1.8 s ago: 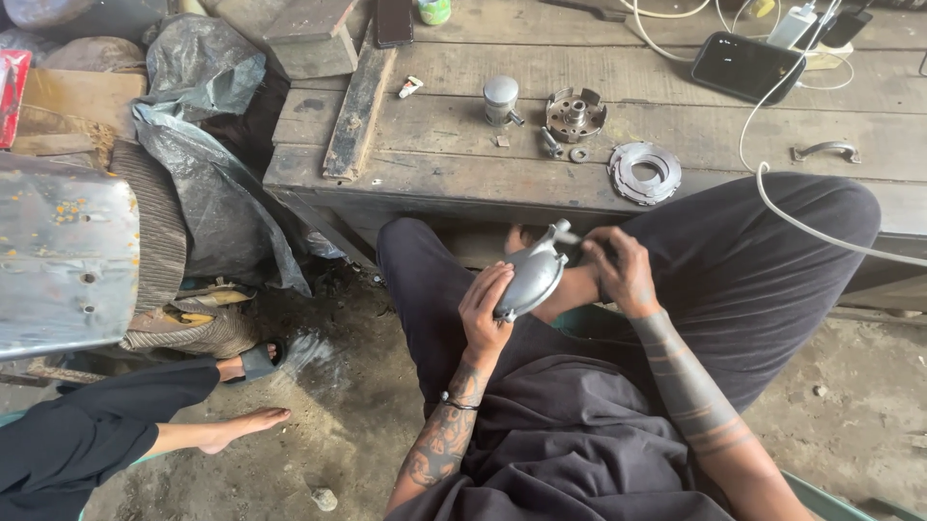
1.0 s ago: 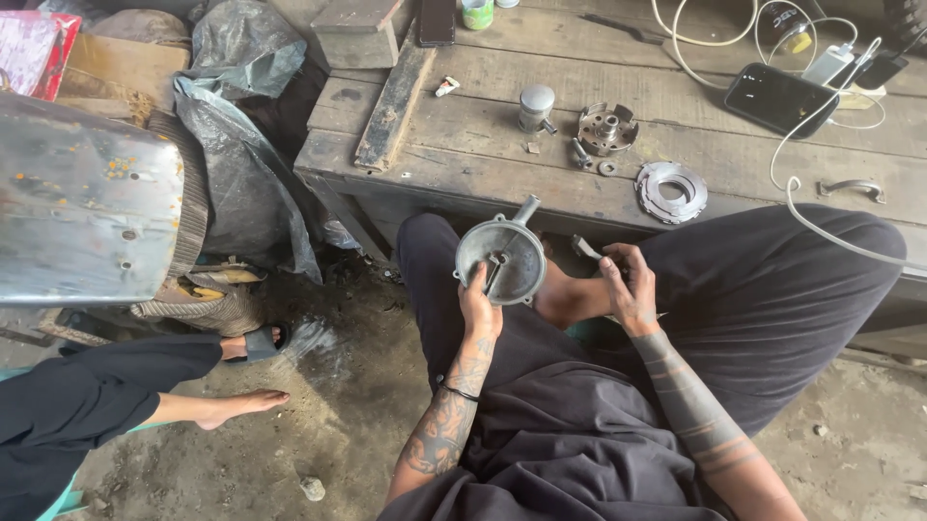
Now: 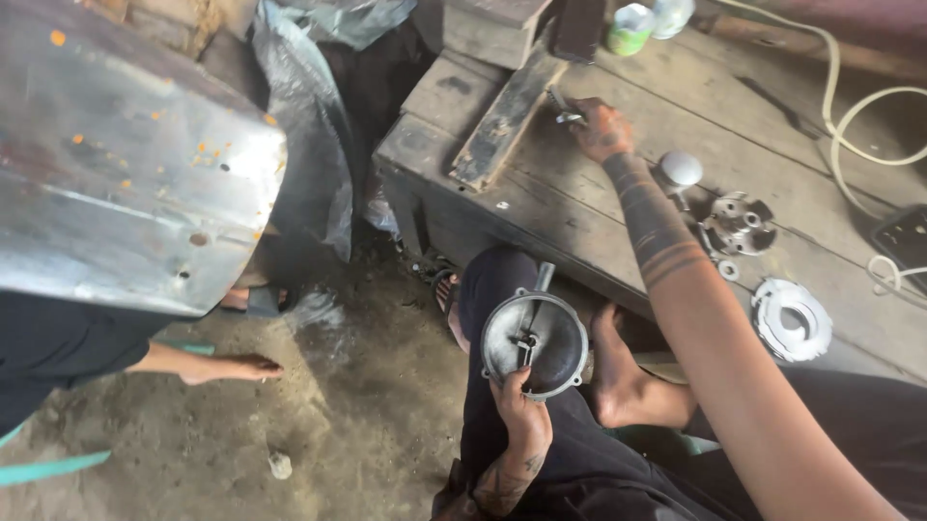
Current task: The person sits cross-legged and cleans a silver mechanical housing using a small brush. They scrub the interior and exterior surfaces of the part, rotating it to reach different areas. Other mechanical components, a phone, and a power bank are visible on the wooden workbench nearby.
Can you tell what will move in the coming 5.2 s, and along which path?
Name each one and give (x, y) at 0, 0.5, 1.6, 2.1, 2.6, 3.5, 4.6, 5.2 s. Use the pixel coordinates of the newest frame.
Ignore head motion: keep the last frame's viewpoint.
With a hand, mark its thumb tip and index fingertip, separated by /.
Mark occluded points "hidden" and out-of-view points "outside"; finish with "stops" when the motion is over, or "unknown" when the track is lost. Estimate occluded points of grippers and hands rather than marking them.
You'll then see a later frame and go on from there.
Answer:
round silver metal housing: (533, 344) (394, 358) (568, 270) (577, 324) (614, 348) (628, 360) (625, 361) (634, 362)
small dark-handled brush: (566, 110) (525, 118) (733, 308) (731, 352) (667, 381) (646, 372) (651, 369) (657, 366)
small white and red tube: (568, 119) (509, 131) (484, 124) stops
left hand: (522, 369)/(505, 355) (390, 389)/(386, 377) (543, 272)/(542, 260) (546, 326)/(549, 301) (599, 358)/(587, 323) (618, 380)/(606, 340) (609, 371)/(602, 337) (619, 383)/(613, 340)
right hand: (574, 127)/(572, 101) (512, 146)/(517, 121) (737, 326)/(717, 314) (737, 353)/(723, 338) (666, 386)/(669, 374) (651, 382)/(647, 371) (654, 381)/(658, 370) (655, 378)/(661, 371)

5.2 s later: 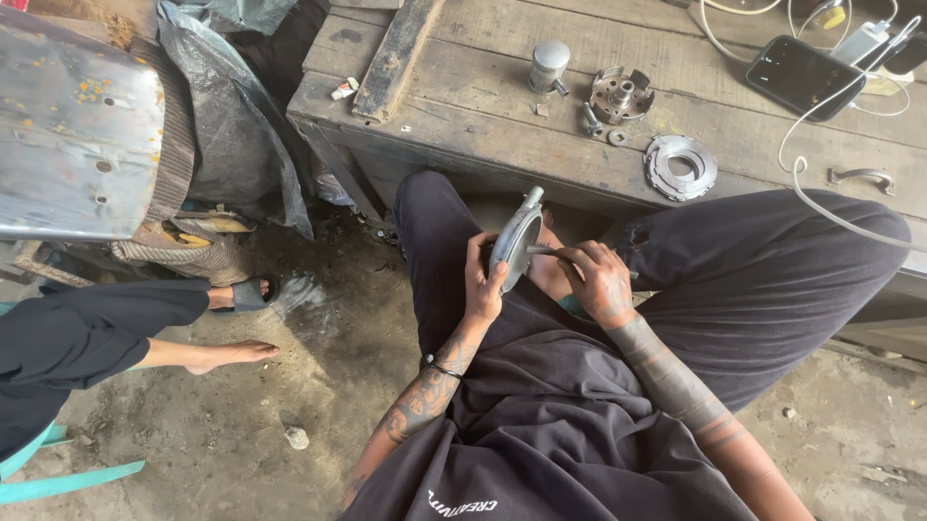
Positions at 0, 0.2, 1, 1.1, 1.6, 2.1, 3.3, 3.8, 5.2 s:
small dark-handled brush: (555, 252) (560, 249) (558, 251) (547, 270) (538, 283) (544, 271) (544, 269) (529, 291) (537, 287)
left hand: (505, 264)/(500, 235) (524, 278)/(508, 242) (508, 267)/(499, 238) (505, 264)/(498, 237) (496, 260)/(498, 237) (476, 254)/(490, 236) (468, 249)/(484, 236) stops
right hand: (557, 262)/(559, 255) (560, 258)/(563, 249) (562, 261)/(564, 251) (548, 275)/(549, 268) (540, 286)/(540, 279) (549, 276)/(549, 267) (549, 274)/(549, 265) (536, 294)/(532, 288) (537, 291)/(537, 284)

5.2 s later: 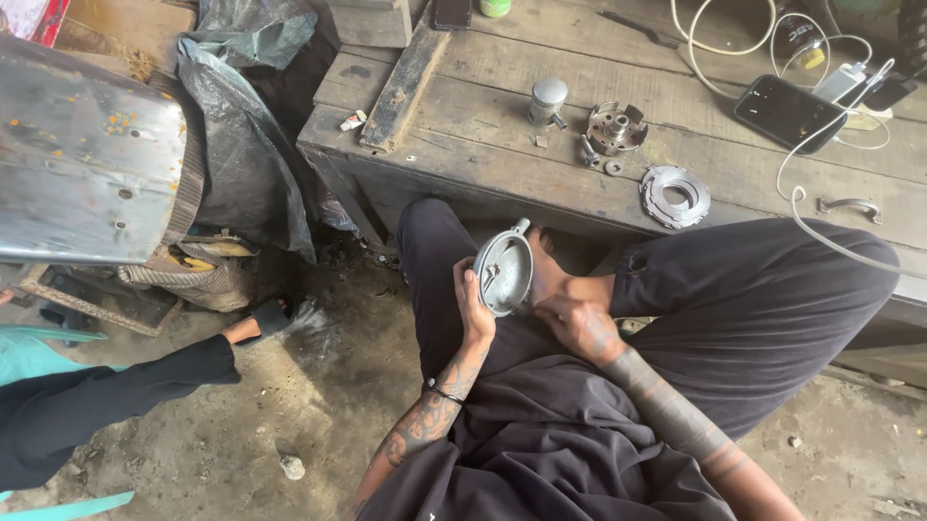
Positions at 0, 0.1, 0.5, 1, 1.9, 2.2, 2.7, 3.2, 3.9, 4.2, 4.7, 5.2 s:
round silver metal housing: (504, 272) (506, 274) (506, 276) (506, 275) (509, 276) (509, 274) (510, 276) (511, 276) (516, 274) (528, 276) (522, 281) (514, 276)
small dark-handled brush: (537, 311) (536, 316) (541, 310) (553, 291) (534, 314) (538, 304) (536, 314) (526, 324) (528, 319) (543, 310) (555, 293) (528, 310)
left hand: (467, 274)/(480, 264) (467, 275)/(481, 267) (470, 274)/(482, 264) (469, 273)/(483, 264) (471, 272)/(484, 265) (472, 272)/(485, 266) (474, 273)/(487, 266) (482, 274)/(490, 262) (494, 290)/(498, 263) (515, 301)/(515, 270) (496, 292)/(502, 266) (481, 279)/(489, 261)
right hand: (538, 315)/(537, 308) (536, 315)/(533, 312) (544, 311)/(543, 309) (558, 297)/(560, 289) (539, 318)/(539, 317) (547, 305)/(549, 300) (539, 315)/(542, 316) (532, 325)/(537, 329) (534, 333)/(530, 320) (547, 322)/(541, 306) (556, 301)/(555, 297) (524, 314)/(530, 299)

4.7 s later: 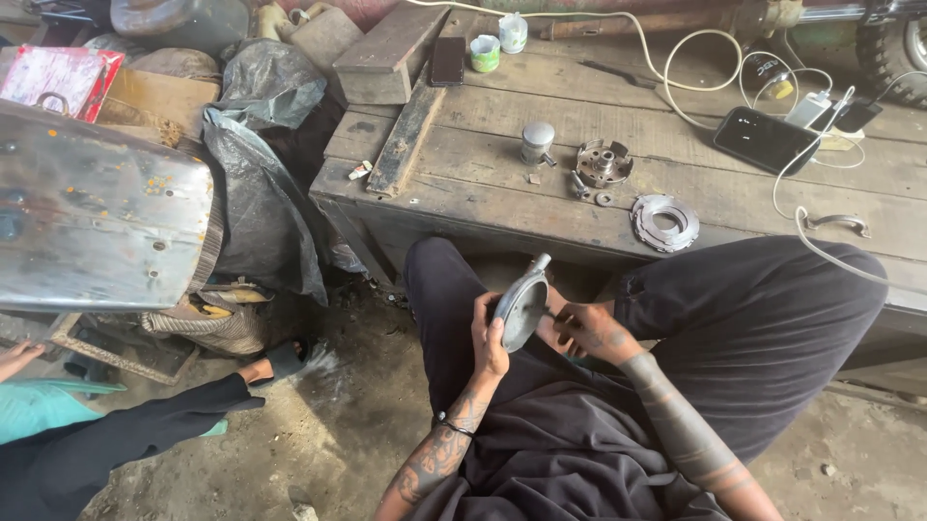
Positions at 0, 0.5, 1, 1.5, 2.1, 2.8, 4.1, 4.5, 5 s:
round silver metal housing: (521, 308) (514, 304) (515, 305) (516, 305) (477, 289) (498, 295) (541, 292) (540, 295) (547, 301)
small dark-handled brush: (556, 320) (532, 337) (537, 303) (543, 298) (537, 316) (574, 310) (602, 293) (578, 294) (582, 295)
left hand: (497, 319)/(502, 295) (482, 309)/(489, 291) (482, 300)/(494, 293) (483, 302)/(495, 296) (435, 297)/(448, 293) (456, 290)/(484, 275) (499, 268)/(531, 262) (501, 273)/(527, 263) (517, 276)/(515, 258)
right hand: (557, 327)/(557, 323) (527, 342)/(533, 327) (540, 315)/(545, 308) (549, 308)/(550, 304) (536, 326)/(530, 313) (577, 315)/(577, 305) (583, 296)/(590, 296) (573, 303)/(572, 298) (576, 297)/(578, 290)

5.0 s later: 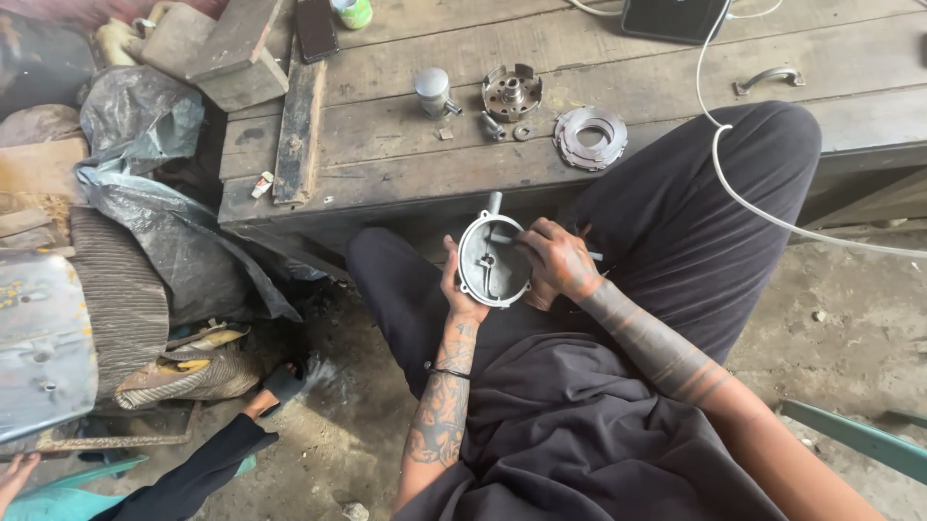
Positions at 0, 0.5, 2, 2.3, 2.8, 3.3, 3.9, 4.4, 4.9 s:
small dark-handled brush: (526, 245) (523, 242) (532, 247) (530, 249) (515, 255) (509, 269) (518, 271) (519, 278) (508, 282)
left hand: (455, 247)/(451, 227) (465, 244)/(447, 231) (466, 242)/(434, 238) (472, 240)/(442, 236) (449, 238)/(441, 231) (442, 239)/(452, 224) (438, 241)/(449, 224) (449, 241)/(439, 225) (439, 247)/(445, 228)
right hand: (520, 250)/(520, 241) (523, 248)/(523, 238) (524, 250)/(521, 240) (520, 253)/(517, 243) (519, 266)/(513, 254) (509, 274)/(503, 265) (514, 274)/(509, 263) (513, 282)/(512, 275) (508, 285)/(503, 277)

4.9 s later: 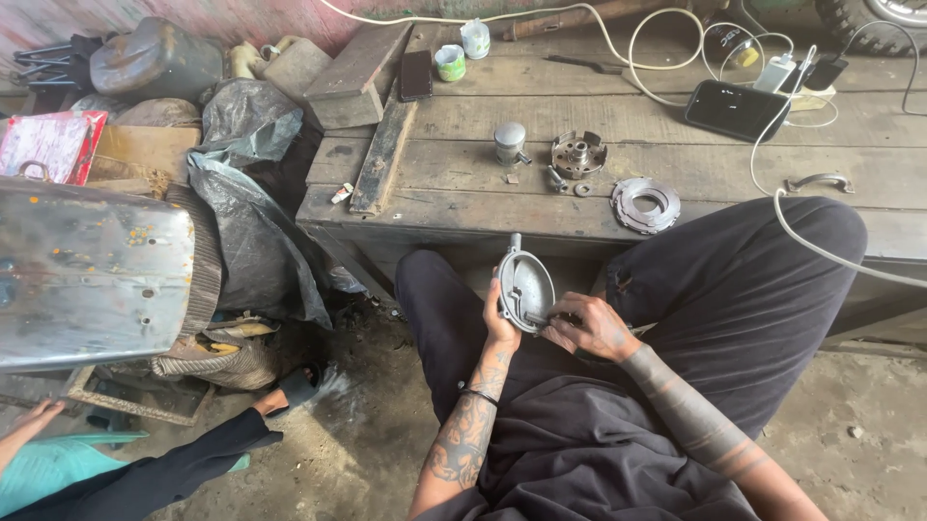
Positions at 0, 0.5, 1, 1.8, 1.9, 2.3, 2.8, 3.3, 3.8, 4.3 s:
small dark-handled brush: (550, 320) (548, 319) (547, 318) (544, 325) (549, 312) (553, 316) (552, 313) (555, 305) (559, 301) (561, 309)
right hand: (550, 322)/(547, 314) (549, 319)/(548, 315) (549, 315)/(548, 319) (548, 325)/(546, 327) (551, 314)/(553, 307) (544, 321)/(548, 317) (550, 315)/(550, 308) (557, 311)/(556, 300) (558, 303)/(559, 295) (557, 311)/(556, 301)

